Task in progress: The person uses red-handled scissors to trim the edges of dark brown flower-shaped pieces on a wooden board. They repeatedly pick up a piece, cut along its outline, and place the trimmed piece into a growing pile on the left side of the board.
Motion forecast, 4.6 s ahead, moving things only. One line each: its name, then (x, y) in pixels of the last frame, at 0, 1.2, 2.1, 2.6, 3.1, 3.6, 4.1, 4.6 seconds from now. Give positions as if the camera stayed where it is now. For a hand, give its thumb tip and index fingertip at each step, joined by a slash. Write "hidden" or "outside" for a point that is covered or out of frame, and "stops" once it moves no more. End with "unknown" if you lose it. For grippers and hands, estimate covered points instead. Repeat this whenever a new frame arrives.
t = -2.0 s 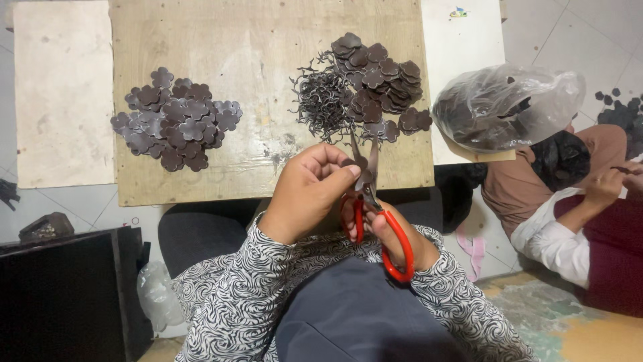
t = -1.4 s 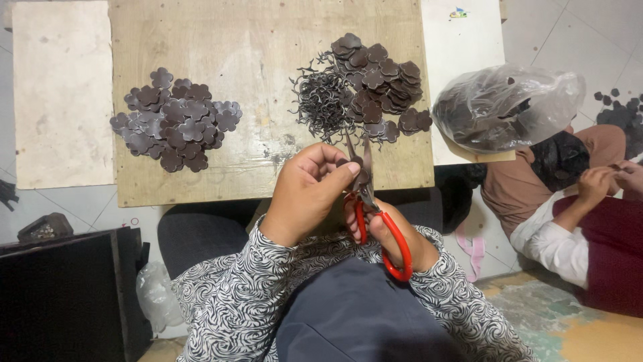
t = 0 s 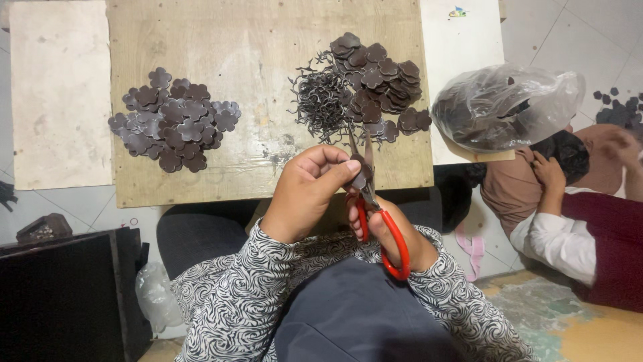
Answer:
red-handled scissors: (370, 201) (342, 184) (379, 162) (432, 137) (441, 134) (433, 127) (423, 128) (424, 129)
dark brown flower-shaped piece: (359, 172) (326, 153) (304, 131) hidden hidden hidden hidden hidden
pile of thin dark trimmings: (323, 101) (323, 101) (323, 101) (323, 101) (330, 77) (337, 81) (327, 97) (327, 97)
left hand: (354, 164)/(354, 165) (322, 146)/(323, 145) (305, 129)/(305, 117) (308, 184)/(253, 136) (376, 143)/(333, 77) (365, 110)/(343, 72) (257, 184)/(230, 154) (199, 245)/(167, 193)
right hand: (379, 214)/(353, 217) (340, 194)/(335, 207) (374, 166)/(366, 185) (414, 140)/(412, 154) (413, 132)/(406, 142) (404, 126)/(403, 132) (397, 127)/(395, 135) (399, 129)/(395, 138)

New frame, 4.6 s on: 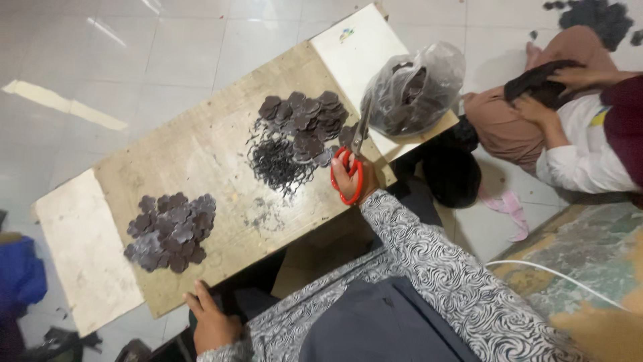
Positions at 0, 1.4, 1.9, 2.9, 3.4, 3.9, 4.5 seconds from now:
left hand: (233, 319)/(193, 288) (313, 177)/(293, 160) (318, 155)/(299, 144) (319, 166)/(304, 152) stops

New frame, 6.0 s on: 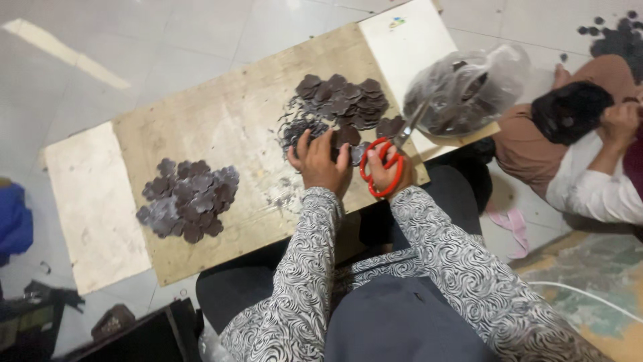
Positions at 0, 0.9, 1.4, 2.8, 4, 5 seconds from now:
red-handled scissors: (398, 142) (400, 144) (398, 145) (395, 145) (411, 166) (348, 204)
dark brown flower-shaped piece: hidden hidden hidden (335, 145) (331, 178) (313, 166)
left hand: (345, 147)/(331, 130) (335, 143)/(335, 133) (346, 171)/(334, 152) (337, 154)/(325, 139) (325, 177)/(328, 170) (310, 179)/(306, 176)
right hand: (369, 149)/(373, 152) (371, 152)/(374, 154) (370, 156)/(373, 159) (368, 155)/(371, 160) (362, 190)/(373, 187) (343, 233)/(328, 210)

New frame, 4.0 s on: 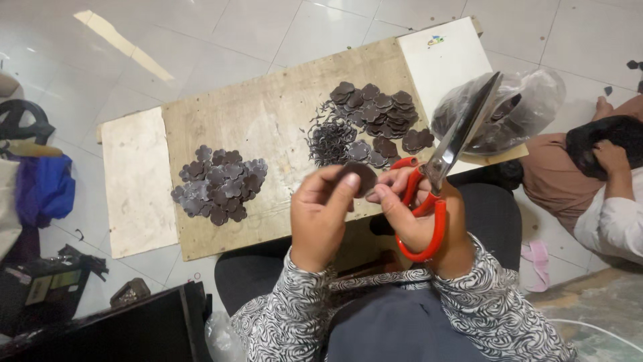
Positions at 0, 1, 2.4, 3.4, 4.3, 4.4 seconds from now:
red-handled scissors: (434, 176) (369, 205) (373, 206) (370, 210) stops
dark brown flower-shaped piece: (357, 179) (341, 165) (352, 161) (343, 166) (344, 170) (342, 171)
left hand: (351, 177)/(355, 171) (337, 177)/(333, 174) (349, 176)/(341, 179) (340, 176)/(330, 179) (341, 179)/(333, 178) (341, 180)/(336, 176)
right hand: (384, 194)/(395, 192) (363, 230)/(350, 209) (371, 225)/(348, 208) (368, 228)/(363, 231) (368, 234)/(365, 234) (369, 234)/(363, 234)

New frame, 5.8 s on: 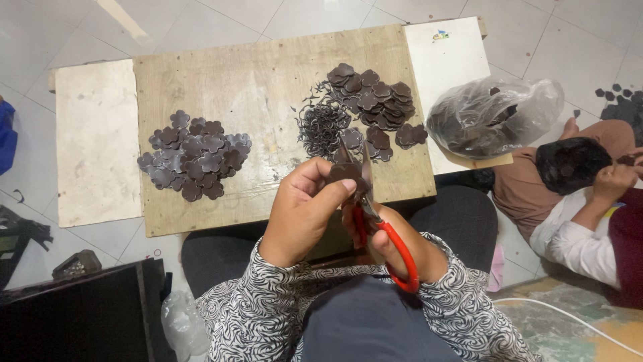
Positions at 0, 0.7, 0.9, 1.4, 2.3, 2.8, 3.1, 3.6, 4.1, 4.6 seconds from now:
dark brown flower-shaped piece: (347, 180) (346, 180) (354, 181) (352, 179) (341, 172) (337, 164) (337, 170) stops
left hand: (348, 183)/(346, 183) (348, 181)/(350, 184) (353, 179)/(355, 183) (350, 176)/(353, 178) (339, 171)/(344, 173) (335, 163)/(341, 162) (340, 165)/(344, 167) stops
right hand: (382, 240)/(346, 225) (382, 239)/(351, 229) (378, 236)/(351, 226) (374, 230)/(357, 228) (367, 224)/(358, 230) (367, 218)/(359, 228) (369, 218)/(355, 224) (369, 219)/(345, 207) (372, 220)/(340, 212) (370, 219)/(355, 223)

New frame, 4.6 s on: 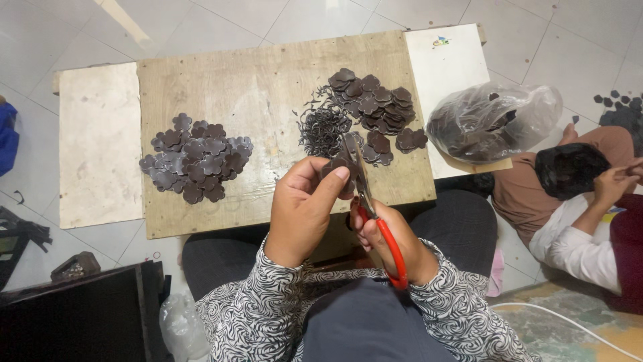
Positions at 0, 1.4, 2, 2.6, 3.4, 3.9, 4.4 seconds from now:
left hand: (343, 173)/(344, 175) (339, 178)/(330, 164) (336, 176)/(323, 161) (336, 178)/(323, 160) (339, 175)/(328, 164) (346, 183)/(337, 173) (346, 180)/(344, 179)
right hand: (370, 224)/(355, 228) (364, 230)/(356, 234) (366, 229)/(361, 236) (366, 235)/(355, 238) (365, 227)/(357, 236) (369, 233)/(350, 229) (378, 237)/(345, 225)

